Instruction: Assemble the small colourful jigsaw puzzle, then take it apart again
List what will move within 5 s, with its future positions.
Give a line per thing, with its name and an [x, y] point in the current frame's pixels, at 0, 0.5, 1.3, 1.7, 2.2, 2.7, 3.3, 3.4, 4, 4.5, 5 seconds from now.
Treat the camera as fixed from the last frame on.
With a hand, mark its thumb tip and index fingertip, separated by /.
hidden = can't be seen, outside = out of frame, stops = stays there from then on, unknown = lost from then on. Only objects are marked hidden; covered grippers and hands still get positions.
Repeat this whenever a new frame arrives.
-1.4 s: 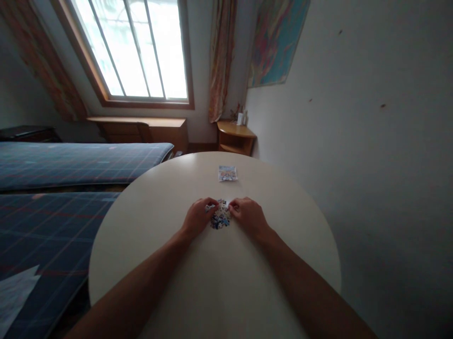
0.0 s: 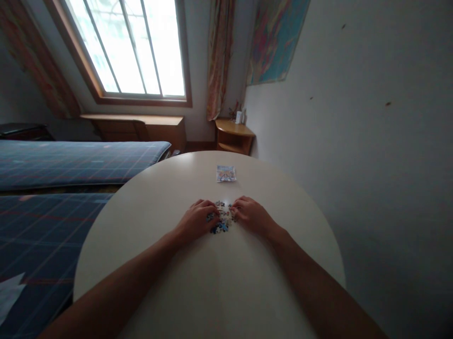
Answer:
left hand: [219, 219]/[220, 216] [216, 217]/[221, 215] [216, 220]/[220, 216] [215, 214]/[215, 209] [213, 210]/[213, 207] [218, 211]/[215, 208] [220, 212]/[215, 208] [215, 208]/[211, 205] [194, 204]/[195, 206] [198, 202]/[197, 199] [220, 224]/[222, 222]
right hand: [233, 209]/[231, 211] [243, 204]/[243, 206] [228, 223]/[228, 222] [236, 212]/[236, 213] [249, 212]/[246, 211] [225, 216]/[225, 212] [225, 212]/[224, 212] [231, 207]/[230, 207] [247, 204]/[246, 205] [228, 223]/[228, 219] [230, 218]/[230, 219]

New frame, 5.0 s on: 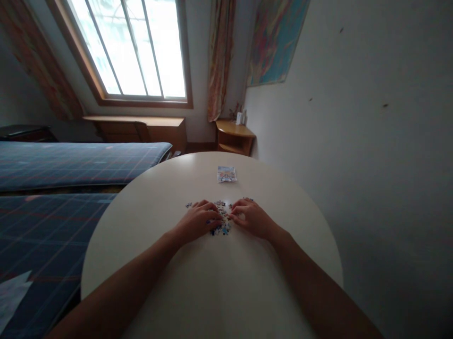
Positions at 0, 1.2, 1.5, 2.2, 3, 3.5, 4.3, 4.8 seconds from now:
left hand: [221, 223]/[223, 221] [199, 203]/[199, 206] [208, 212]/[207, 212] [198, 206]/[199, 209] [199, 220]/[197, 217] [195, 210]/[193, 210] [194, 208]/[194, 210] [191, 218]/[187, 216]
right hand: [231, 217]/[231, 218] [228, 212]/[227, 212] [229, 211]/[226, 211] [222, 217]/[223, 213] [227, 218]/[224, 213] [226, 215]/[226, 215] [230, 215]/[229, 214] [219, 216]/[214, 213]

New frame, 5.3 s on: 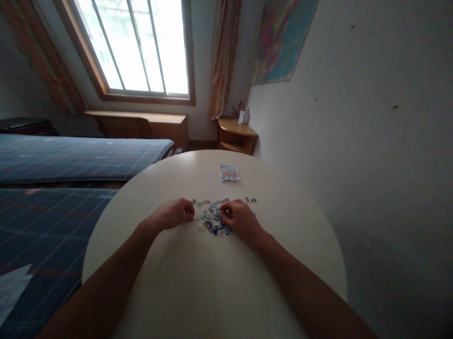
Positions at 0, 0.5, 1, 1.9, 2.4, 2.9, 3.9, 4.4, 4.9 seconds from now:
pile of small colourful jigsaw pieces: [214, 218] [216, 219] [218, 218] [219, 211] [217, 216] [216, 219] [223, 219] [221, 215] [215, 209]
left hand: [191, 217]/[191, 217] [197, 213]/[197, 215] [199, 217]/[198, 216] [194, 214]/[196, 212] [200, 222]/[200, 217] [203, 232]/[203, 228] [220, 233]/[223, 207] [216, 214]/[212, 195] [215, 198]/[211, 189]
right hand: [223, 215]/[219, 211] [227, 216]/[223, 215] [237, 215]/[235, 216] [206, 231]/[203, 223] [214, 226]/[214, 225] [217, 219]/[218, 222] [238, 202]/[237, 199] [222, 235]/[224, 202] [207, 223]/[213, 197]

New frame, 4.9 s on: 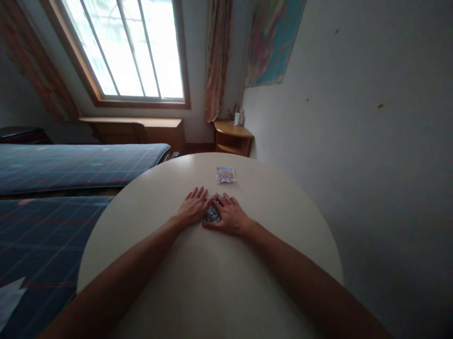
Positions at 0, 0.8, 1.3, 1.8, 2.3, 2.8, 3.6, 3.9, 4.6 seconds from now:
pile of small colourful jigsaw pieces: [212, 212] [216, 203] stops
teal jigsaw piece: hidden hidden hidden [237, 202] [238, 205] [239, 205] [219, 233] [205, 233] [206, 235]
left hand: [212, 200]/[208, 192] [210, 211]/[215, 203] [216, 217]/[218, 217] [214, 216]/[219, 215] [216, 216]/[219, 215] [211, 209]/[213, 211] [206, 217]/[207, 217] [204, 228]/[207, 207] [203, 212]/[208, 208]
right hand: [204, 226]/[210, 200] [220, 216]/[221, 195] [238, 201]/[232, 200] [240, 202]/[236, 201] [239, 207]/[238, 208] [243, 204]/[238, 200] [227, 252]/[218, 239] [215, 256]/[204, 233] [230, 223]/[223, 215]

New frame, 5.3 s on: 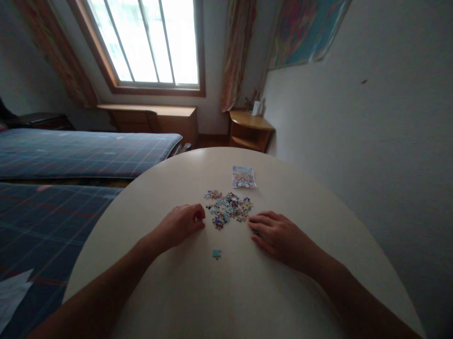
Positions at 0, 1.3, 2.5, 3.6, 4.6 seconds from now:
blue and purple jigsaw piece: hidden hidden [255, 227] [262, 241] [262, 241]
left hand: [202, 223]/[203, 220] [214, 252]/[214, 213] [218, 229]/[227, 218] [217, 218]/[222, 220] [199, 213]/[207, 212]
right hand: [254, 236]/[246, 227] [236, 251]/[231, 246] [255, 232]/[248, 221] [266, 219]/[263, 216] [256, 212]/[250, 207]

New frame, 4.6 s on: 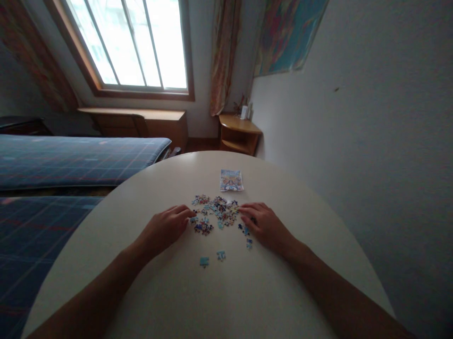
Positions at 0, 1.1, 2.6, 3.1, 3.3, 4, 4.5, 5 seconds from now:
dark multicoloured jigsaw piece: hidden hidden [216, 303] [209, 303] [209, 305] [213, 293] [211, 295] [212, 291]
dark blue jigsaw piece: hidden hidden hidden [198, 225] [198, 224] [193, 224] [196, 225] [212, 280]
left hand: [185, 219]/[194, 218] [204, 253]/[212, 227] [193, 225]/[195, 205] [197, 231]/[200, 225] [197, 230]/[198, 226] [193, 230]/[193, 221] [194, 227]/[192, 226] [208, 278]/[208, 277]
right hand: [243, 215]/[238, 210] [226, 202]/[225, 199] [213, 297]/[202, 304] [217, 311]/[201, 300] [218, 311]/[204, 293] [218, 304]/[206, 292] [220, 291]/[211, 291] [217, 293]/[220, 289]

